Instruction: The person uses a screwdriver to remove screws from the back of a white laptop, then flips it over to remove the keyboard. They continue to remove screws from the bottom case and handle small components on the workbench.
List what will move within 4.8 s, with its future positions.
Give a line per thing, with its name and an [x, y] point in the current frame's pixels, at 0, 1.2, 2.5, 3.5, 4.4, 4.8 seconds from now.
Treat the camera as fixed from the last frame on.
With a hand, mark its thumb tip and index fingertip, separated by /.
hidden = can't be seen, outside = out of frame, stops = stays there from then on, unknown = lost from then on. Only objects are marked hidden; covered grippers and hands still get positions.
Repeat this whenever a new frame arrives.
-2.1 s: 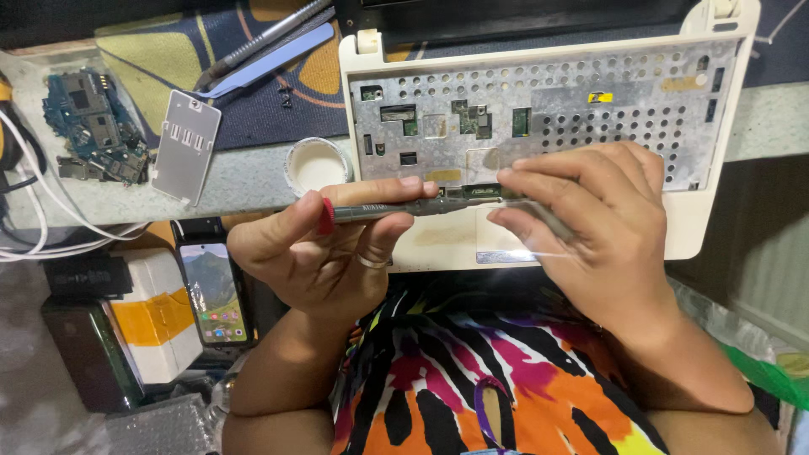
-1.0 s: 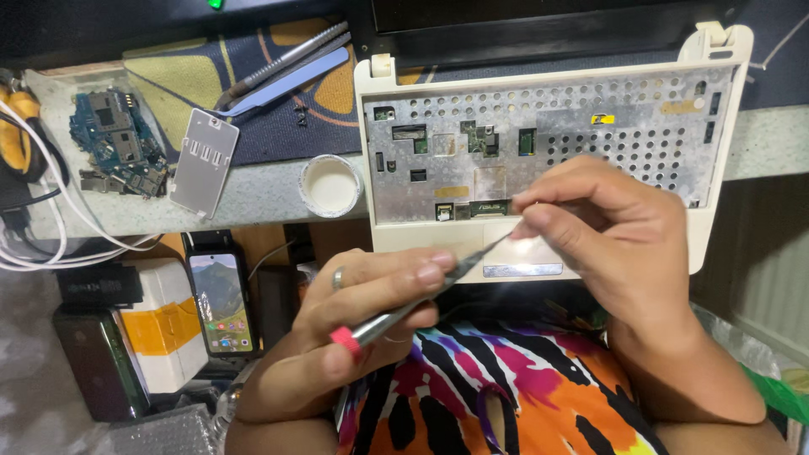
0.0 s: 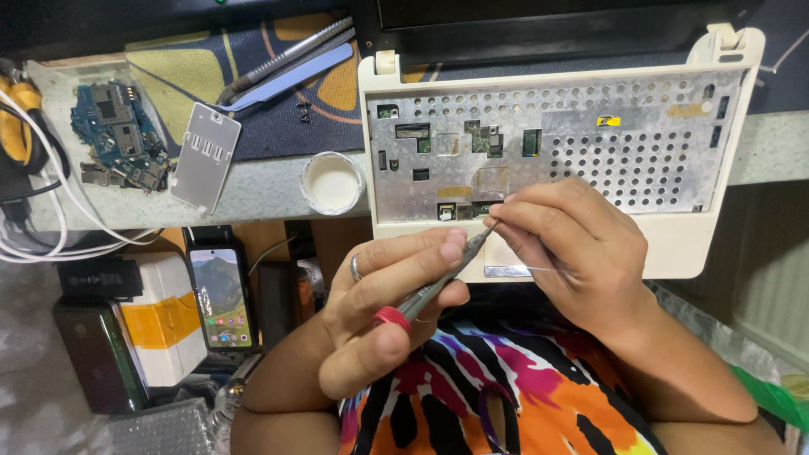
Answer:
silver screwdriver with red cap: [432, 286] [425, 260] [447, 113] [452, 108] [489, 61] [520, 78]
left hand: [467, 283]/[408, 307] [470, 280]/[380, 284] [481, 122]/[472, 79] [486, 121]/[478, 76] [508, 109]/[527, 58] [522, 111]/[545, 65]
right hand: [493, 220]/[504, 205] [489, 222]/[504, 207] [497, 206]/[508, 155] stops

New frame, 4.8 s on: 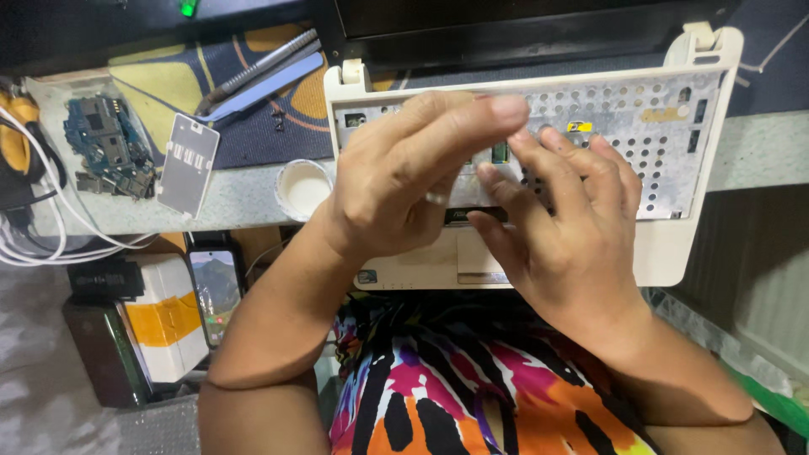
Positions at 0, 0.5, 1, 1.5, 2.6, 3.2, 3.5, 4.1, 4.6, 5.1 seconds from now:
silver screwdriver with red cap: [482, 101] [448, 101] hidden hidden [465, 147] [124, 153] [139, 137] [136, 137] [344, 195] [397, 197]
tiny black screw: hidden hidden hidden hidden hidden hidden hidden [190, 143] [485, 224] [518, 224]
left hand: [490, 131]/[498, 91] [483, 130]/[466, 70] [490, 132]/[503, 100] [495, 146]/[509, 99] [487, 167]/[504, 143] [198, 151]/[66, 111] [189, 136]/[47, 90] [187, 135]/[44, 87] [372, 213]/[237, 161] [425, 215]/[309, 168]
right hand: [478, 213]/[487, 171] [480, 214]/[491, 172] [477, 211]/[489, 171] [483, 220]/[495, 178] [473, 222]/[493, 197] [482, 224]/[493, 196] [486, 224]/[494, 194] [490, 224]/[499, 194] [510, 234]/[526, 201] [508, 231]/[522, 216]

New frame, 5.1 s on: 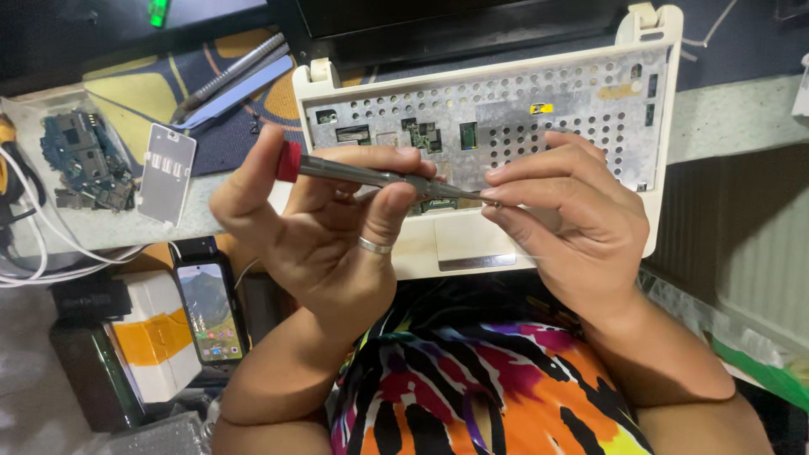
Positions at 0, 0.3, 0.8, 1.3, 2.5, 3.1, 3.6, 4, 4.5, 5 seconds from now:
silver screwdriver with red cap: [373, 177] [398, 209] [443, 232] [500, 127] [563, 62] [565, 64] [537, 78] [531, 81] [536, 79] [545, 87]
left hand: [402, 195]/[283, 150] [431, 221]/[325, 177] [472, 233]/[420, 223] [506, 159]/[504, 68] [564, 84]/outside [561, 86]/[589, 2] [541, 106]/[604, 42] [543, 112]/[600, 48] [546, 111]/[602, 47] [541, 106]/[616, 49]
right hand: [486, 211]/[498, 194] [486, 207]/[493, 192] [489, 200]/[495, 188] [499, 272]/[512, 174] [525, 240]/[504, 185] [524, 241]/[503, 185] [523, 238]/[506, 189] [521, 238]/[503, 190] stops

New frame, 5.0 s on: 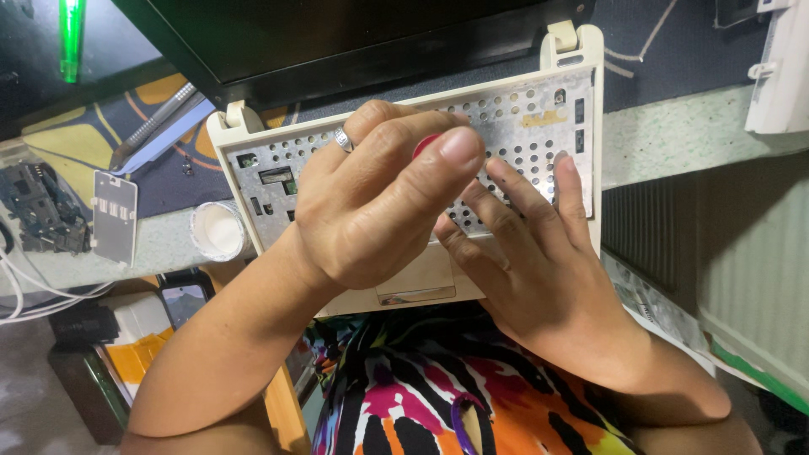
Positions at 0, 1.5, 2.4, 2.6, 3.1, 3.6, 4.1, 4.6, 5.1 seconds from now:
silver screwdriver with red cap: [427, 145] [444, 131] [462, 129] [455, 121] [438, 101] [446, 104] [453, 107] [478, 129] [453, 106]
left hand: [445, 154]/[468, 120] [459, 157]/[492, 119] [490, 173]/[504, 115] [493, 173]/[520, 120] [483, 154]/[509, 107] [489, 175]/[504, 129] [481, 153]/[497, 109] [485, 167]/[511, 122] [477, 159]/[502, 101]
right hand: [466, 273]/[442, 230] [430, 301]/[448, 233] [430, 296]/[443, 225] stops

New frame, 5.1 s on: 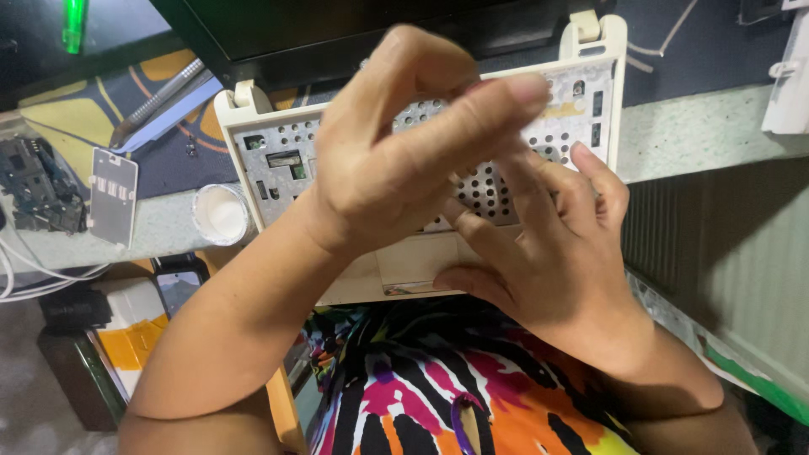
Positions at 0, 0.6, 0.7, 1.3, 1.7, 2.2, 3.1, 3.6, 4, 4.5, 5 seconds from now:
silver screwdriver with red cap: [482, 86] [500, 122] [501, 109] [467, 127] [481, 120] [209, 200] [129, 314] [38, 177] [39, 186] [19, 189] [180, 232]
tiny black screw: hidden hidden hidden hidden hidden hidden hidden hidden [115, 173] [114, 183] [286, 258]
left hand: [501, 142]/[536, 79] [499, 152]/[544, 109] [500, 139]/[541, 96] [486, 162]/[511, 114] [492, 156]/[533, 112] [300, 245]/[210, 238] [176, 301]/[19, 301] [86, 171]/outside [87, 174]/outside [57, 182]/outside [185, 243]/[79, 199]
right hand: [442, 282]/[455, 217] [438, 285]/[449, 212] [437, 286]/[454, 215] [438, 287]/[450, 218] [416, 303]/[394, 282] [394, 288]/[381, 284] [358, 296]/[322, 266] [360, 285]/[320, 265] [358, 284]/[314, 265] [346, 302]/[305, 272] [353, 263]/[339, 232]

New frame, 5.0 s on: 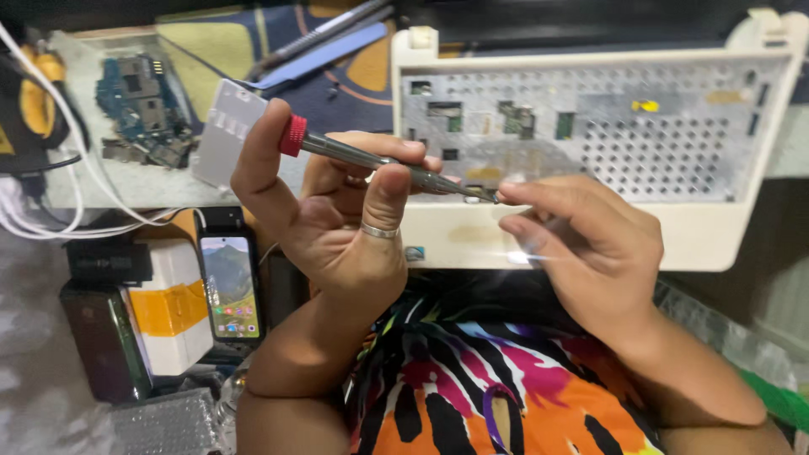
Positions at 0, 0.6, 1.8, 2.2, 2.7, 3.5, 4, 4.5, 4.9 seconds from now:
silver screwdriver with red cap: [379, 163] [422, 216] [448, 237] [457, 221] [423, 198] [399, 204] [353, 197] [352, 182] [352, 190]
tiny black screw: [498, 200] [522, 216] [546, 216] [545, 194] [520, 175] [497, 177] [470, 163] [471, 163] [490, 167]
left hand: [389, 174]/[277, 115] [450, 225]/[335, 177] [470, 239]/[393, 241] [475, 223]/[410, 224] [446, 213]/[343, 197] [427, 217]/[319, 203] [374, 204]/[248, 197] [365, 190]/[238, 178] [372, 187]/[251, 194]
right hand: [508, 225]/[510, 189] [519, 218]/[526, 204] [564, 269]/[595, 245] [590, 248]/[568, 224] [604, 257]/[573, 233] [595, 257]/[572, 231] [591, 253]/[571, 230] [592, 254]/[574, 235] [660, 257]/[710, 238]

